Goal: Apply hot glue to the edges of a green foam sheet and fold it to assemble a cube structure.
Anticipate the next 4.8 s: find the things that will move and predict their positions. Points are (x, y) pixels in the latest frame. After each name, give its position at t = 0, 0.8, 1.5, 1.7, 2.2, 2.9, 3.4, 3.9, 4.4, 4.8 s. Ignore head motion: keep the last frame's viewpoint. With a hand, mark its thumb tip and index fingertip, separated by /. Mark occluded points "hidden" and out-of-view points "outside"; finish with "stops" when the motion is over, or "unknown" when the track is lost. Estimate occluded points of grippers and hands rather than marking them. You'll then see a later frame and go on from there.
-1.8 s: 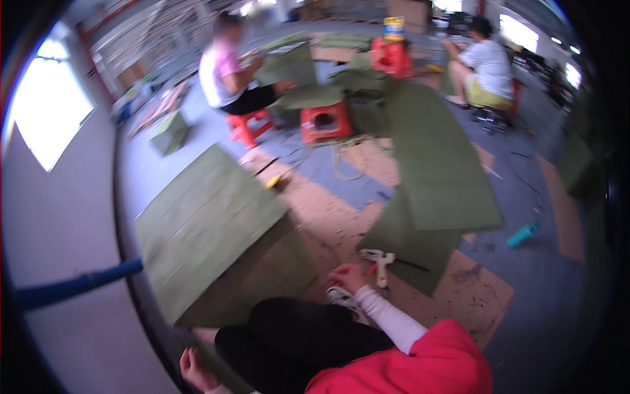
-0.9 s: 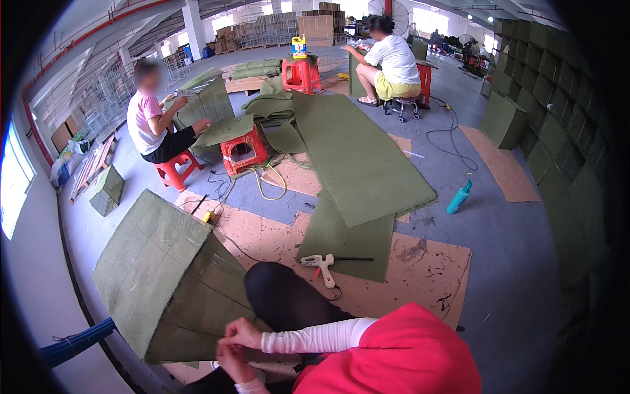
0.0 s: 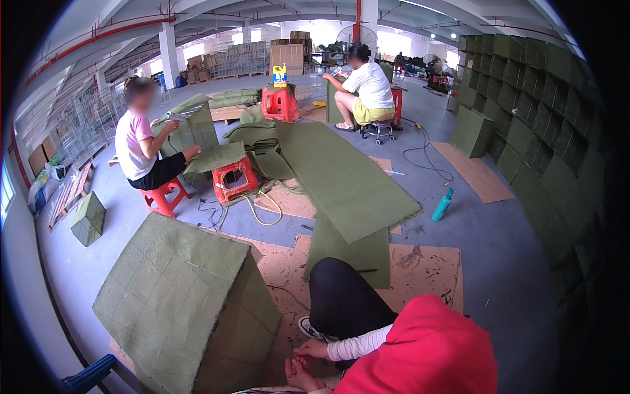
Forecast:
left hand: (289, 361)/(288, 358) (294, 353)/(290, 349) (295, 363)/(298, 356) (296, 362)/(297, 357) (302, 367)/(293, 366) (299, 370)/(288, 367) (296, 368)/(282, 367) (282, 374)/(287, 360) (271, 387)/(275, 362) (276, 381)/(283, 360)
right hand: (293, 353)/(292, 357) (294, 366)/(292, 369) (292, 361)/(294, 365) (294, 360)/(296, 362) (294, 349)/(301, 355) (303, 363)/(299, 366) (306, 359)/(300, 357) (304, 354)/(307, 360) (307, 366)/(306, 365) (303, 368)/(305, 372)

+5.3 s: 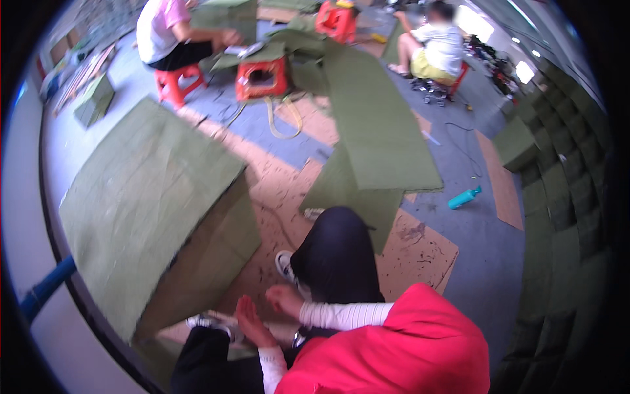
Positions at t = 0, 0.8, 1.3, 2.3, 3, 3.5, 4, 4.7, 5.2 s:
left hand: (238, 311)/(243, 298) (266, 303)/(266, 297) (276, 302)/(273, 301) (277, 298)/(273, 297) (271, 298)/(265, 293) (238, 332)/(215, 336) outside outside (122, 357)/(130, 351)
right hand: (267, 295)/(268, 301) (277, 286)/(281, 298) (277, 282)/(278, 294) (275, 290)/(277, 295) (278, 289)/(275, 287) (227, 313)/(208, 315) outside (373, 178)/(365, 162) (346, 237)/(344, 239)

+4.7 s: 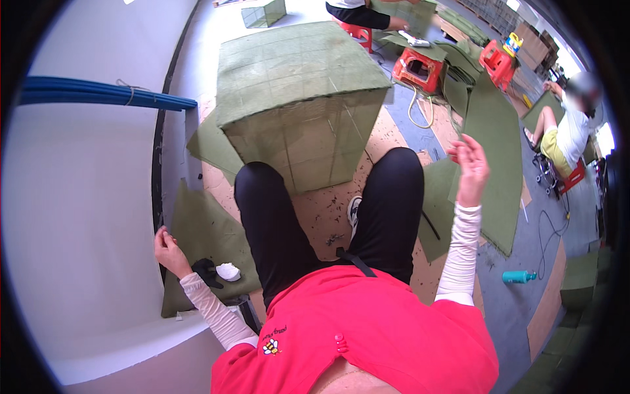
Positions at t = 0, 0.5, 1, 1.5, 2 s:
green fabric-covered cube: (298, 103) (298, 103) (298, 103) (298, 103) (285, 90)
white hot glue gun with red trigger: (405, 195) (405, 195) (405, 195) (414, 202) (433, 124)
left hand: (166, 232)/(164, 227) (199, 134)/(207, 140) (217, 160)/(196, 155) (223, 163)/(219, 166) (197, 142)/(200, 145)
right hand: (463, 147)/(463, 135) (411, 232)/(408, 232) (386, 224)/(394, 232) (395, 219)/(400, 220) (413, 155)/(416, 144)

